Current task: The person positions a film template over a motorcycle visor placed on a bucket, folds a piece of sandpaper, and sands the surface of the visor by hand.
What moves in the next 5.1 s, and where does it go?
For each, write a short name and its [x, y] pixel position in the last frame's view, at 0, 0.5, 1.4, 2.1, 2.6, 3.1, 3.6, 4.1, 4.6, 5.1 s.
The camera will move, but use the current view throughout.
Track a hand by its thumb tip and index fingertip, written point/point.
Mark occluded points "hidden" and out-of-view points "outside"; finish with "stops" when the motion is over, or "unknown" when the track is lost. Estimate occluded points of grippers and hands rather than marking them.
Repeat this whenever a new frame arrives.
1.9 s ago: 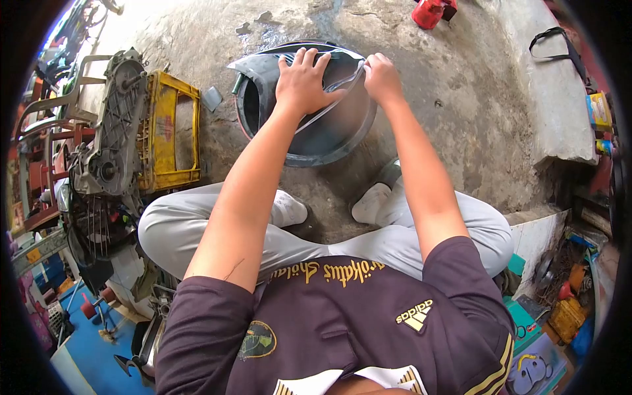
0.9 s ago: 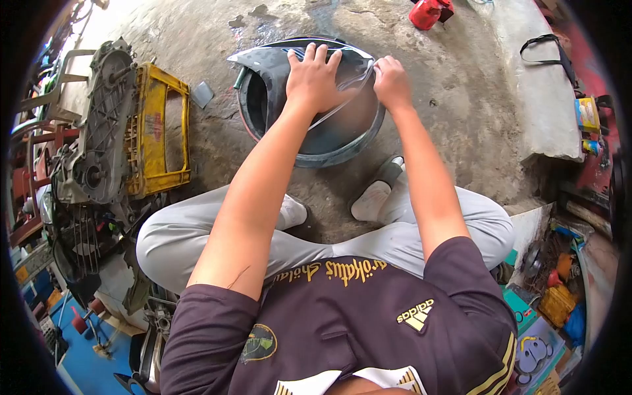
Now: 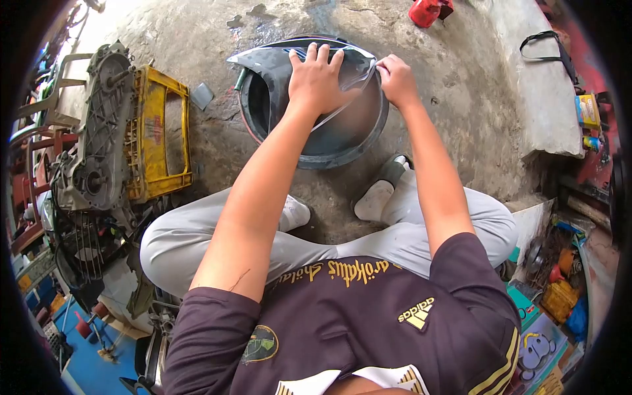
right hand: [378, 64]/[379, 65] [379, 62]/[379, 61] [379, 61]/[379, 61] [376, 61]/[377, 61] [376, 58]/[377, 57] [379, 63]/[379, 37] [379, 58]/[372, 35] [376, 68]/[364, 45] [380, 60]/[368, 37] [383, 58]/[373, 32]

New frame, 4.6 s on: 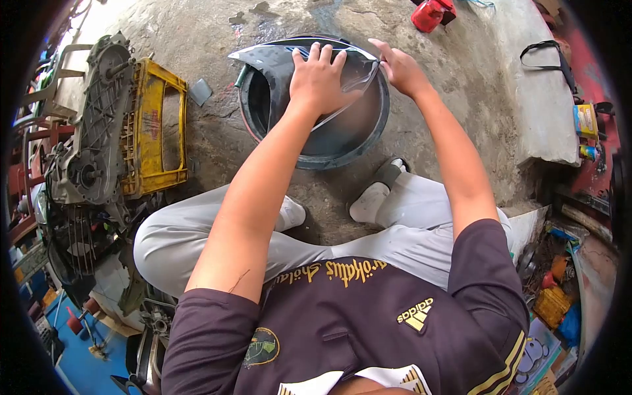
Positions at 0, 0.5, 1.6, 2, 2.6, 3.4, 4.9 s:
dark plastic motorcycle visor panel with white and blue stripes: [306, 73] [307, 77] [308, 95] [289, 99] [298, 89] [286, 90] [298, 97]
small dark piece of sandpaper: hidden hidden hidden hidden hidden [373, 62] [359, 62]
left hand: [358, 92]/[342, 50] [358, 91]/[341, 50] [298, 139]/[311, 97] [295, 150]/[302, 116] [311, 141]/[309, 118] [291, 131]/[304, 111] [305, 129]/[303, 83]
right hand: [382, 63]/[372, 39] [386, 61]/[377, 34] [365, 136]/[356, 127] [357, 129]/[350, 122] [338, 102]/[339, 103] [368, 73]/[366, 65] [358, 61]/[356, 60]

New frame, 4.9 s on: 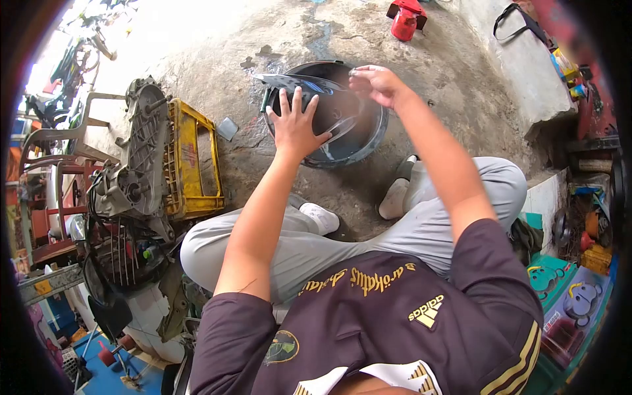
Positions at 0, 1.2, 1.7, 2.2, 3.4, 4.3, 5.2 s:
dark plastic motorcycle visor panel with white and blue stripes: [314, 107] [324, 105] [331, 97] [337, 93] [333, 100] stops
small dark piece of sandpaper: [354, 73] [432, 50] [434, 63] [419, 67] [388, 37] [370, 50] [364, 60]
left hand: [324, 133]/[315, 97] [331, 129]/[318, 98] [327, 125]/[307, 97] [339, 123]/[321, 92] [380, 45]/[374, 39] [362, 52]/[358, 54] [358, 63]/[354, 66]
right hand: [352, 72]/[351, 72] [433, 50]/[435, 51] [435, 66]/[436, 67] [421, 69]/[419, 67] [396, 44]/[391, 38] [382, 54]/[376, 51] [379, 67]/[371, 62]

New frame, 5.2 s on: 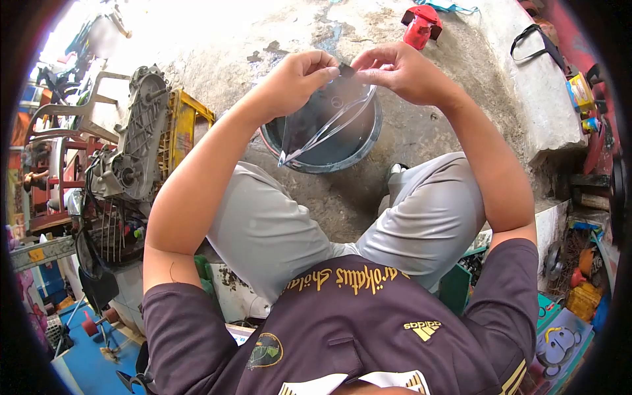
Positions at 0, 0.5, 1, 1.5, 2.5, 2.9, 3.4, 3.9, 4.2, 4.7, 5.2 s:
small dark piece of sandpaper: [346, 70] [351, 61] [351, 59] [344, 63] [355, 65] [367, 60] [371, 56] [361, 62] stops
left hand: [338, 74]/[336, 76] [342, 74]/[335, 58] [340, 66]/[335, 57] [339, 68]/[334, 62] [342, 73]/[341, 65] [357, 78]/[357, 68] [362, 77]/[358, 58] [353, 67]/[347, 66] [346, 60]/[349, 67] [347, 58]/[352, 71] [349, 56]/[352, 66]
right hand: [359, 79]/[354, 72] [363, 69]/[361, 68] [368, 68]/[365, 67] [360, 71]/[355, 68] [365, 73]/[362, 67] [373, 62]/[368, 58] [382, 61]/[376, 55] [372, 69]/[366, 63] [366, 67]/[363, 58] [365, 69]/[361, 59] [365, 72]/[361, 58]

